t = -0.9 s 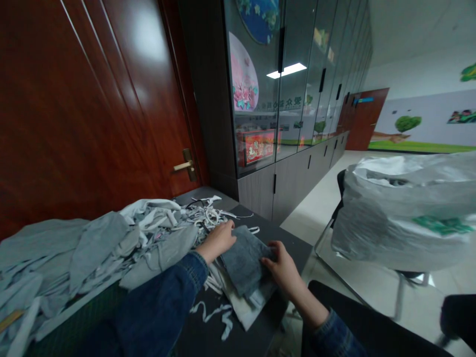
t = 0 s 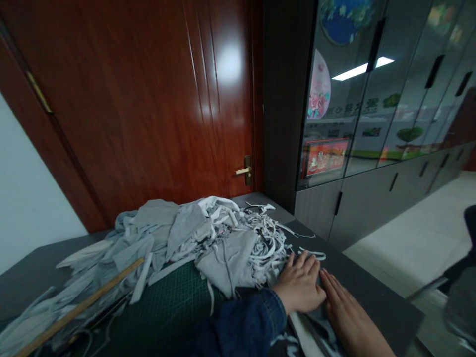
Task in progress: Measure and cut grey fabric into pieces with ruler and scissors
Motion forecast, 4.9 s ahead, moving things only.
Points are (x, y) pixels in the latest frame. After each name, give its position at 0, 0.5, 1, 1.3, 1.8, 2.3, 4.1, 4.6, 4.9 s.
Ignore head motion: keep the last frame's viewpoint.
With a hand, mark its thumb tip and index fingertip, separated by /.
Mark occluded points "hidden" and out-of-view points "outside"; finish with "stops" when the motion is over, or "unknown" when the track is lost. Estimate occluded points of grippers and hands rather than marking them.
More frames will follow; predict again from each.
dark grey cut fabric pieces: (324, 309) (327, 292) stops
black fabric piece: hidden hidden hidden hidden (196, 237) (195, 240) (230, 228) stops
white fabric scrap: (218, 205) (218, 205) (218, 205) (218, 205) (202, 209) (199, 211) (229, 207) stops
left hand: (325, 287)/(320, 261) (225, 238)/(235, 235) (177, 242)/(184, 236) (170, 237)/(173, 232) (169, 234)/(173, 227) (164, 237)/(169, 236) (185, 251)/(191, 240) (151, 233)/(155, 234) (155, 233)/(155, 226)
right hand: (327, 302)/(317, 278) (279, 270)/(271, 259) (205, 227)/(210, 221) (217, 227)/(218, 230) (204, 230)/(209, 235) (202, 244)/(200, 239) (237, 217)/(240, 216) stops

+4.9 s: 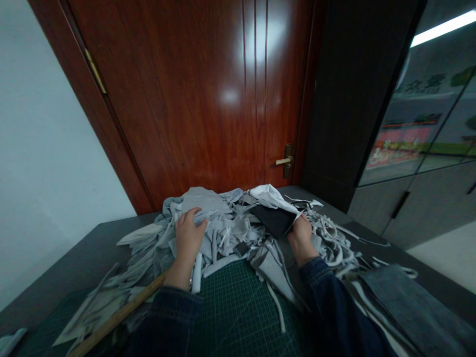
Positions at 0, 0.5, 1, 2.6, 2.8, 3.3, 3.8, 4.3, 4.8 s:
light grey fabric panel: hidden hidden (212, 209) (204, 225) (208, 304) outside outside (255, 354) (255, 354)
wooden ruler: (123, 313) (123, 313) (123, 313) (123, 313) (123, 313) (123, 313) (123, 313) (136, 310) (135, 277)
black fabric piece: (273, 219) (273, 218) (272, 219) hidden (271, 229) stops
left hand: (205, 219)/(204, 211) (236, 242)/(238, 235) (205, 205)/(203, 206) (118, 216)/(118, 212) outside outside outside (116, 345)/(136, 320) (100, 335)/(114, 299)
right hand: (289, 214)/(292, 212) (288, 213)/(292, 211) (297, 204)/(297, 203) (272, 196)/(266, 198) (295, 299)/(287, 308) outside unknown

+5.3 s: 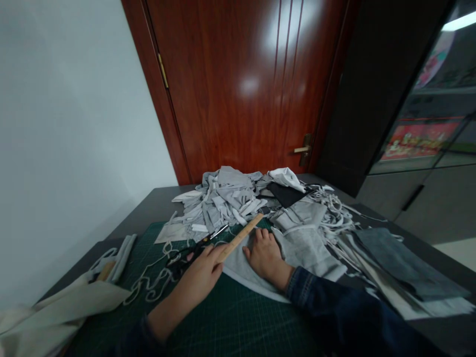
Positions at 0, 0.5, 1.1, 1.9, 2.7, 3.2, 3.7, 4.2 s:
wooden ruler: (231, 247) (231, 254) (238, 251) (239, 252) (236, 256) (230, 265) (235, 259) (231, 262)
left hand: (218, 264)/(229, 248) (219, 272)/(229, 257) (225, 269)/(234, 258) (233, 274)/(247, 269) (232, 285)/(235, 289) (218, 269)/(229, 269) (225, 282)/(231, 285) (211, 291)/(216, 279)
right hand: (244, 248)/(254, 236) (252, 241)/(264, 224) (251, 250)/(263, 230) (251, 248)/(246, 238) (248, 250)/(241, 242) (248, 251)/(241, 244) (248, 252)/(242, 244) (234, 270)/(239, 244)

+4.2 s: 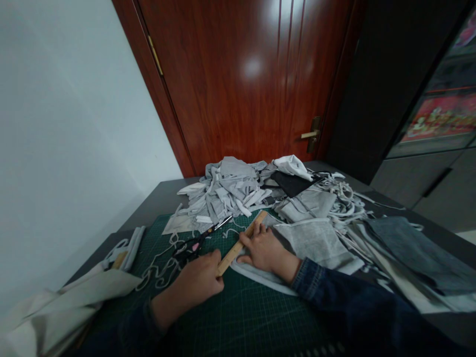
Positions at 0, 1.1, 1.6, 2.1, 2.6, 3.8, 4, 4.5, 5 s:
left hand: (215, 279)/(220, 268) (221, 277)/(213, 283) (214, 285)/(220, 273) (219, 288)/(229, 286) (212, 298)/(221, 295) (200, 293)/(214, 272) (207, 291)/(221, 286) (213, 300)/(215, 304) (208, 287)/(212, 279)
right hand: (237, 259)/(242, 235) (227, 267)/(245, 232) (228, 270)/(244, 232) (230, 263)/(243, 232) (229, 266)/(243, 232) unknown

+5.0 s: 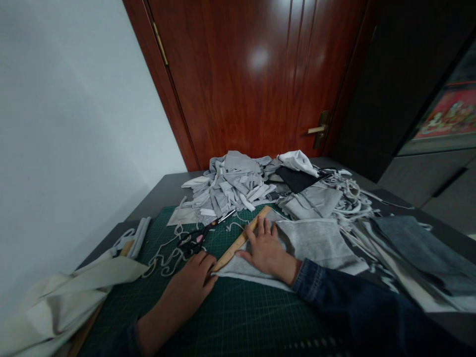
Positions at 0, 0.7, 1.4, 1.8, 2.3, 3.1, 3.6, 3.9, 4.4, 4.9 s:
wooden ruler: (234, 247) (237, 243) (238, 247) (238, 246) (238, 249) (241, 244) (243, 237) (219, 234) (230, 246) (233, 244)
left hand: (211, 276)/(215, 269) (207, 278)/(227, 255) (210, 285)/(232, 257) (211, 284)/(230, 266) (219, 283)/(227, 284) (202, 293)/(212, 290) (209, 268)/(226, 252) (194, 263)/(203, 250) (201, 274)/(209, 262) (211, 270)/(218, 257)
right hand: (235, 252)/(247, 226) (235, 254)/(254, 221) (244, 250)/(255, 221) (245, 249)/(250, 224) (240, 250)/(247, 228) (245, 245)/(251, 224) (249, 240)/(255, 218) (252, 240)/(257, 216) (252, 241)/(258, 224) (251, 241)/(258, 225)

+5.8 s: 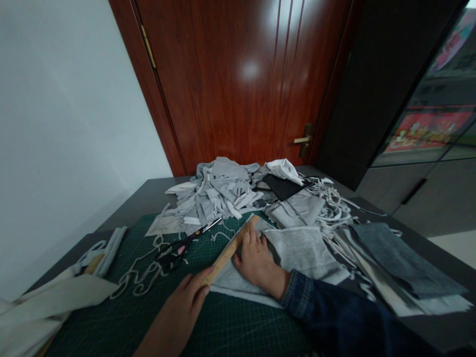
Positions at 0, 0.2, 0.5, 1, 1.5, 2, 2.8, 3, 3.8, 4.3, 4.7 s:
left hand: (205, 287)/(213, 271) (205, 289)/(214, 273) (204, 290)/(214, 274) (204, 294)/(219, 272) (207, 297)/(217, 280) (203, 301)/(217, 279) (196, 307)/(217, 278) (193, 307)/(215, 279) (198, 307)/(215, 287) (195, 314)/(216, 281) (200, 310)/(216, 289)
right hand: (236, 254)/(243, 235) (236, 253)/(244, 236) (237, 255)/(241, 236) (232, 265)/(238, 237) (228, 290)/(220, 283) (229, 313)/(214, 316) (231, 316)/(212, 317) (231, 318)/(210, 314) (231, 317)/(210, 332) (228, 316)/(211, 309) (226, 341)/(209, 325)

